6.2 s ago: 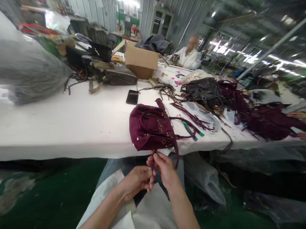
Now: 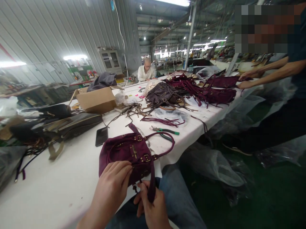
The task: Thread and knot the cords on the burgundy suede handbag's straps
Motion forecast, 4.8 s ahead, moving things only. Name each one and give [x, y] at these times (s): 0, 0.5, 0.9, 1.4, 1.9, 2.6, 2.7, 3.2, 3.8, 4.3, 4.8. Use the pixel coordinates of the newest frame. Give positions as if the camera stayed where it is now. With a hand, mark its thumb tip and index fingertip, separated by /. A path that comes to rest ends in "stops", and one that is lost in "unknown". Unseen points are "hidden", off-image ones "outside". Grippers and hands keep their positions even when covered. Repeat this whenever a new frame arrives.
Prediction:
burgundy suede handbag: [125, 158] [126, 157] [126, 157] [126, 157] [125, 157] [126, 157] [125, 156] [125, 156] [124, 156] [125, 156] [122, 149]
burgundy suede cord: [142, 185] [141, 184] [141, 183] [138, 184] [138, 183] [141, 180] [139, 179] [137, 176] [134, 172] stops
left hand: [130, 170]/[134, 169] [130, 171]/[134, 171] [129, 170]/[132, 170] [129, 171]/[133, 170] [129, 173]/[133, 171] [130, 175]/[136, 168] [131, 174]/[136, 169] [130, 172]/[135, 169] [129, 171]/[134, 168] [131, 166]/[134, 169] [127, 178]/[133, 177]
right hand: [141, 184]/[136, 187] [139, 183]/[135, 186] [140, 183]/[137, 188] [138, 182]/[136, 191] [134, 181]/[133, 187] [141, 178]/[140, 177] [141, 177]/[139, 178] [138, 177]/[138, 176] [135, 174]/[135, 175] [137, 174]/[136, 173] [133, 162]/[132, 161]

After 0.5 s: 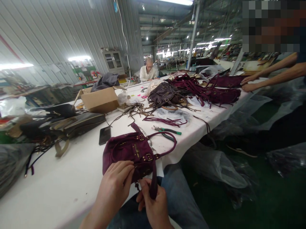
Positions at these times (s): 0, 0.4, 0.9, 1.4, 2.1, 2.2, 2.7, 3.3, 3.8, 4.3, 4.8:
burgundy suede handbag: [128, 156] [128, 156] [128, 156] [128, 155] [128, 156] [127, 155] [128, 155] [127, 155] [127, 155] [125, 148] [125, 149]
burgundy suede cord: [142, 182] [142, 182] [140, 183] [140, 181] [143, 178] [141, 177] [139, 175] [136, 170] [137, 169] [136, 169] [140, 172]
left hand: [132, 170]/[136, 169] [131, 168]/[135, 168] [131, 169]/[135, 168] [131, 171]/[135, 169] [133, 173]/[138, 167] [133, 172]/[138, 167] [132, 170]/[137, 168] [131, 169]/[136, 166] [134, 165]/[136, 168] [129, 176]/[135, 175] [141, 187]/[143, 186]
right hand: [141, 181]/[137, 184] [142, 182]/[139, 186] [140, 180]/[138, 189] [136, 179]/[135, 185] [143, 176]/[142, 176] [142, 176]/[141, 177] [140, 175]/[139, 174] [137, 173]/[137, 174] [139, 173]/[138, 172] [135, 160]/[134, 160] [140, 182]/[137, 187]

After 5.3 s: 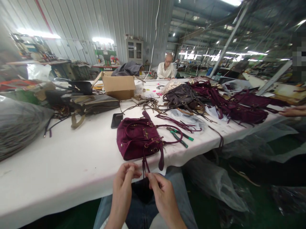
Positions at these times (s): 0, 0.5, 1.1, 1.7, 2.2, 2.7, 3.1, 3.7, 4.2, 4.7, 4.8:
burgundy suede cord: [147, 168] [147, 169] [149, 169] [149, 168] [149, 169] [149, 172] [149, 175] [149, 178] [146, 185] [150, 165] [149, 164]
left hand: [135, 166]/[137, 167] [152, 147]/[152, 147] [138, 153]/[147, 154] [146, 158]/[143, 155] [147, 163]/[149, 167] [152, 166]/[154, 169] [150, 163]/[155, 166] [150, 162]/[153, 164] [149, 164]/[152, 166] [149, 166]/[153, 172] [147, 168]/[152, 165]
right hand: [150, 172]/[147, 183] [150, 171]/[146, 179] [149, 177]/[145, 180] [149, 177]/[145, 180] [150, 178]/[147, 180] [150, 181]/[146, 184] [149, 185]/[145, 189] [150, 190]/[149, 190] [149, 200]/[140, 196] [152, 168]/[149, 163] [150, 161]/[147, 155]

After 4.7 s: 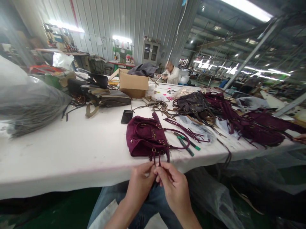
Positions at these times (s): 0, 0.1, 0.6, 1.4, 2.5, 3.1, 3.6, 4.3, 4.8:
burgundy suede cord: [157, 165] [156, 164] [151, 159] [149, 157] [150, 160] [149, 162] [152, 166] [153, 166] [151, 169]
left hand: [156, 166]/[158, 172] [153, 167]/[158, 165] [146, 169]/[151, 159] [148, 164]/[154, 160] [146, 163]/[147, 161] [145, 162]/[146, 164] [150, 165]/[158, 171] [155, 165]/[155, 177] [154, 175]/[154, 186]
right hand: [159, 168]/[156, 163] [158, 161]/[155, 155] [154, 159]/[150, 159] [153, 156]/[149, 152] [149, 159]/[146, 160] [152, 160]/[149, 167] [151, 161]/[149, 166] [150, 159]/[152, 164] [148, 157]/[149, 154]

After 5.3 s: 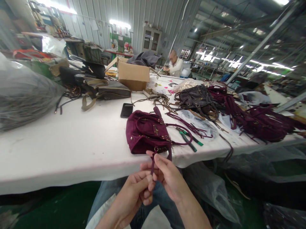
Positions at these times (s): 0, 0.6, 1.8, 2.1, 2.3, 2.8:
left hand: [154, 175]/[156, 182] [156, 179]/[158, 186] [155, 185]/[156, 191] [155, 184]/[155, 191] [155, 184]/[155, 190] [156, 186]/[157, 195]
right hand: [155, 152]/[148, 151] [156, 147]/[149, 148] [155, 149]/[148, 151] [154, 145]/[148, 149] [155, 150]/[148, 151] [153, 151]/[148, 153]

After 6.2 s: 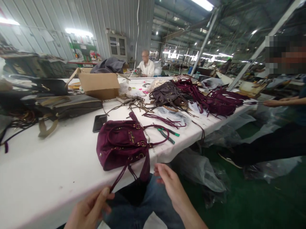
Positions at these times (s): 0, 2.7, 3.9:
burgundy suede handbag: [122, 144] [113, 137] [113, 139]
burgundy suede cord: [119, 178] [80, 156] [80, 156]
burgundy suede cord: hidden [155, 116] [161, 114]
left hand: [109, 187]/[109, 187] [100, 173]/[102, 165] [110, 178]/[115, 168]
right hand: [160, 165]/[155, 168] [163, 119]/[163, 120] [169, 113]/[166, 114]

